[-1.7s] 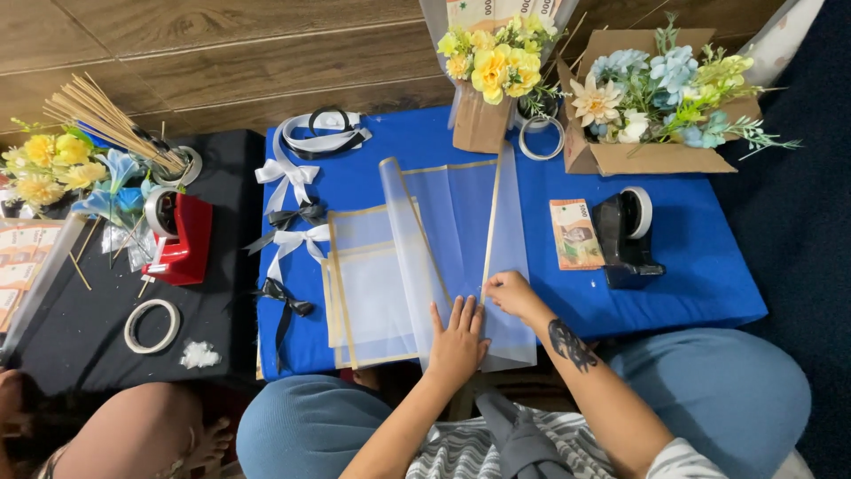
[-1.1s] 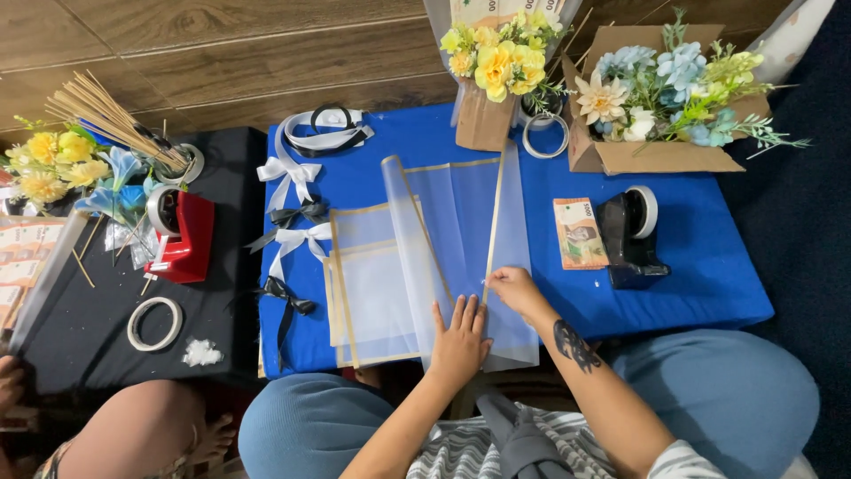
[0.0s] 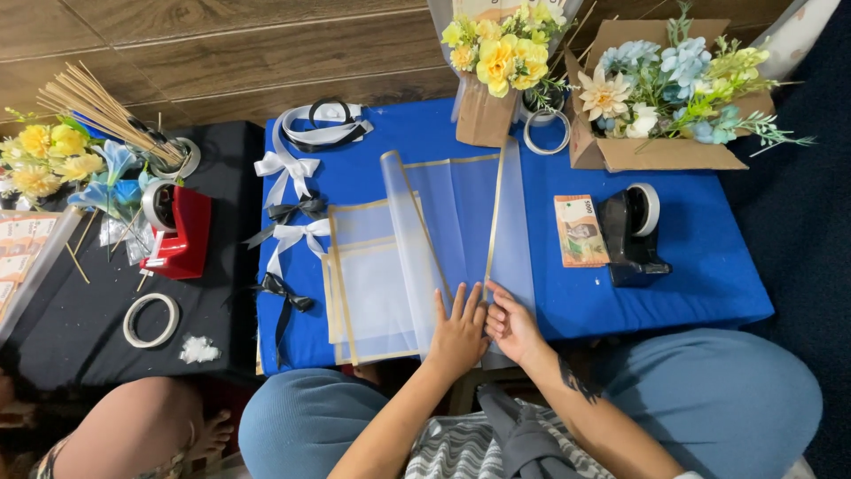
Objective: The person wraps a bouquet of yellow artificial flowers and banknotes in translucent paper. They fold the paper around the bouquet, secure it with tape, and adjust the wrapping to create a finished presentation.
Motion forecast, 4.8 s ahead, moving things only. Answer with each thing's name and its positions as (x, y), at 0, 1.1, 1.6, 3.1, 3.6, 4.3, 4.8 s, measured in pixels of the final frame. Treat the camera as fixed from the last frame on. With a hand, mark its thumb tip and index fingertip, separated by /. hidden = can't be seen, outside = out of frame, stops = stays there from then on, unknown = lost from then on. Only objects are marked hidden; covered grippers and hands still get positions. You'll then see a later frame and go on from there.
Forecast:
bouquet of yellow flowers and banknotes: (504, 29) (504, 29) (504, 29) (522, 104) (459, 189) (446, 207) (462, 190)
folded translucent gold-edged paper sheet: (428, 254) (428, 253) (431, 260) (409, 255) (403, 251) (395, 248) (391, 239)
left hand: (489, 340)/(484, 304) (495, 338)/(483, 302) (442, 318)/(395, 283) (427, 298)/(419, 285) (448, 304)/(460, 289) (402, 272)/(446, 267) (415, 259)/(446, 253)
right hand: (494, 294)/(486, 282) (508, 284)/(499, 275) (516, 145)/(528, 121) (543, 234)/(542, 202) (501, 273)/(496, 257) (499, 284)/(492, 260) (504, 279)/(499, 257)

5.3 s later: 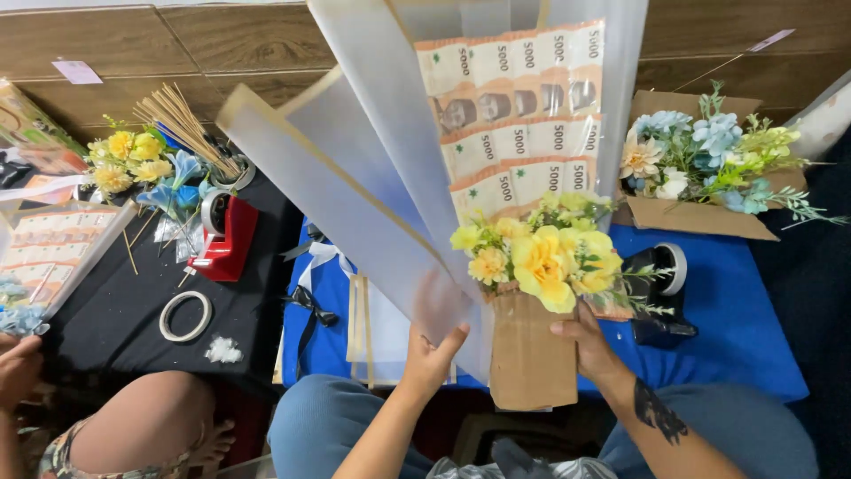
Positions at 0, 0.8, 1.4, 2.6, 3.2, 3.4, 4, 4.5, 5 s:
bouquet of yellow flowers and banknotes: (525, 200) (519, 193) (509, 205) (509, 208) (510, 211) (507, 215) (503, 224) (496, 224) (492, 216)
folded translucent gold-edged paper sheet: (362, 220) (353, 215) (351, 220) (352, 218) (370, 213) (359, 217) (340, 222) (342, 219) (359, 208)
left hand: (472, 318)/(439, 263) (459, 301)/(447, 262) (506, 314)/(470, 262) (500, 325)/(476, 273) (500, 321)/(481, 271) (504, 324)/(487, 277) (493, 319)/(483, 279) (494, 322)/(484, 281) (503, 316)/(488, 278)
right hand: (543, 325)/(541, 282) (540, 320)/(541, 279) (534, 333)/(540, 281) (521, 335)/(537, 282) (515, 336)/(535, 282) (514, 336)/(530, 284) (507, 332)/(521, 289) (499, 335)/(512, 299) (512, 325)/(530, 279)

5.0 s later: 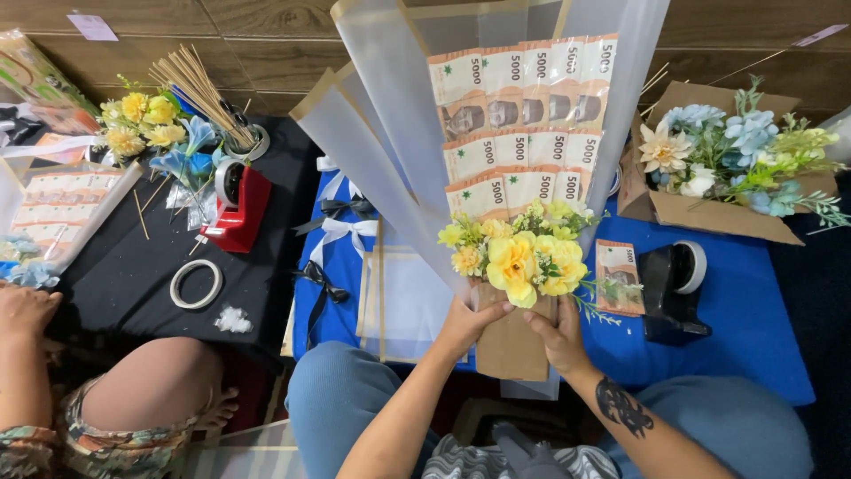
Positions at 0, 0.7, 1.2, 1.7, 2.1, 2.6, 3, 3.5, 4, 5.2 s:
folded translucent gold-edged paper sheet: (380, 186) (386, 191) (376, 190) (360, 190) (361, 189) (362, 199) (379, 199) (376, 196) (396, 206) (354, 205)
left hand: (521, 305)/(506, 266) (445, 281)/(443, 232) (407, 249)/(480, 247) (497, 307)/(493, 259) (509, 308)/(493, 264) (498, 312)/(505, 289) (504, 314)/(510, 282) (512, 310)/(506, 272) (501, 306)/(509, 278) (422, 288)/(450, 310)
right hand: (525, 315)/(547, 269) (526, 316)/(551, 270) (520, 322)/(546, 271) (523, 323)/(549, 275) (517, 324)/(547, 276) (523, 323)/(549, 278) (527, 319)/(557, 276) (521, 321)/(554, 279) (524, 323)/(548, 292) (519, 323)/(541, 284)

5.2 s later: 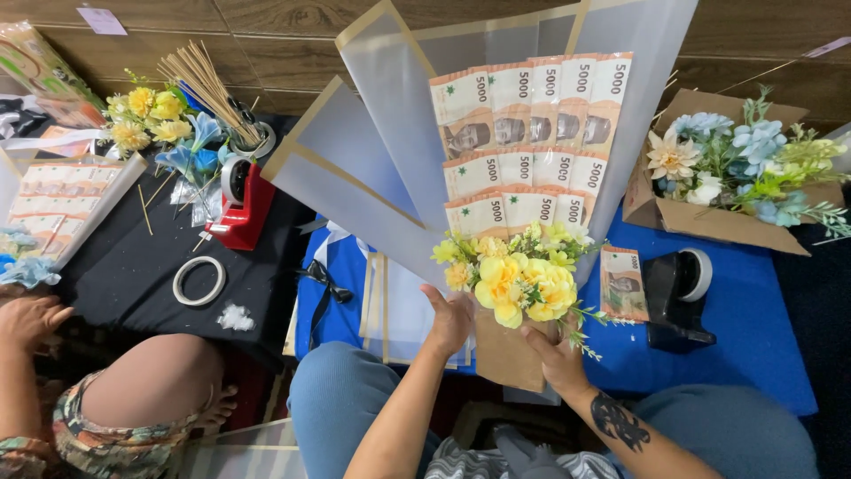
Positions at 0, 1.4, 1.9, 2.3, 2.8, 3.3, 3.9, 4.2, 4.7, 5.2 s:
folded translucent gold-edged paper sheet: (362, 204) (380, 207) (378, 198) (366, 190) (377, 195) (398, 202) (346, 216) (364, 211) (370, 205) (377, 201)
left hand: (427, 288)/(454, 311) (472, 295)/(492, 263) (442, 286)/(479, 251) (399, 278)/(454, 238) (429, 244)/(485, 250) (512, 328)/(492, 328) (378, 266)/(430, 238) (437, 278)/(465, 245) (441, 284)/(478, 262) (515, 323)/(474, 333)
right hand: (524, 326)/(547, 287) (524, 330)/(542, 289) (541, 326)/(552, 287) (529, 331)/(550, 284) (524, 330)/(538, 289) (533, 329)/(555, 287) (538, 341)/(544, 303) (529, 335)/(541, 297) (530, 331)/(547, 292) (537, 327)/(555, 290)

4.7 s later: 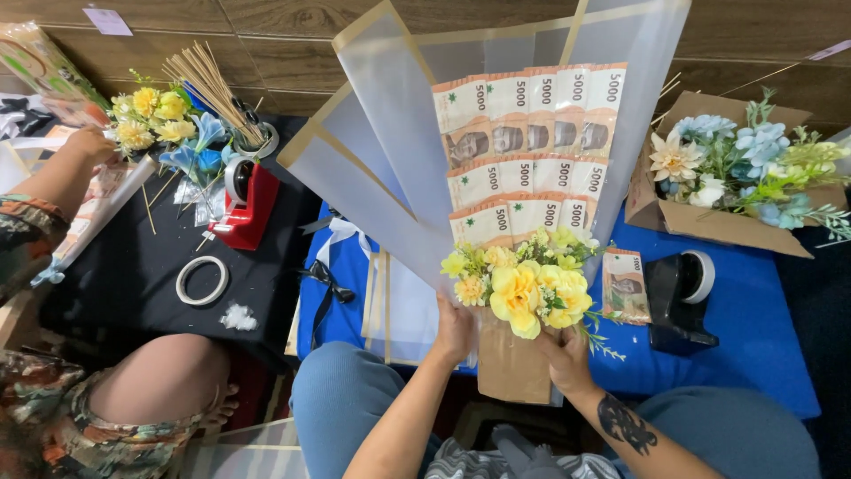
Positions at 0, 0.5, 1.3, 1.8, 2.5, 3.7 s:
bouquet of yellow flowers and banknotes: (521, 225) (531, 221) (511, 225) (518, 229) (526, 227) (572, 200)
folded translucent gold-edged paper sheet: (372, 204) (380, 200) (359, 222) (375, 211) (383, 211) (394, 181)
left hand: (443, 283)/(480, 261) (517, 322)/(476, 332) (430, 270)/(464, 250) (447, 284)/(487, 267) (448, 282)/(489, 268) (487, 285)/(483, 249)
right hand: (532, 331)/(549, 292) (538, 327)/(557, 290) (530, 331)/(542, 293) (530, 331)/(545, 294) (526, 330)/(550, 285) (554, 318)/(578, 279)

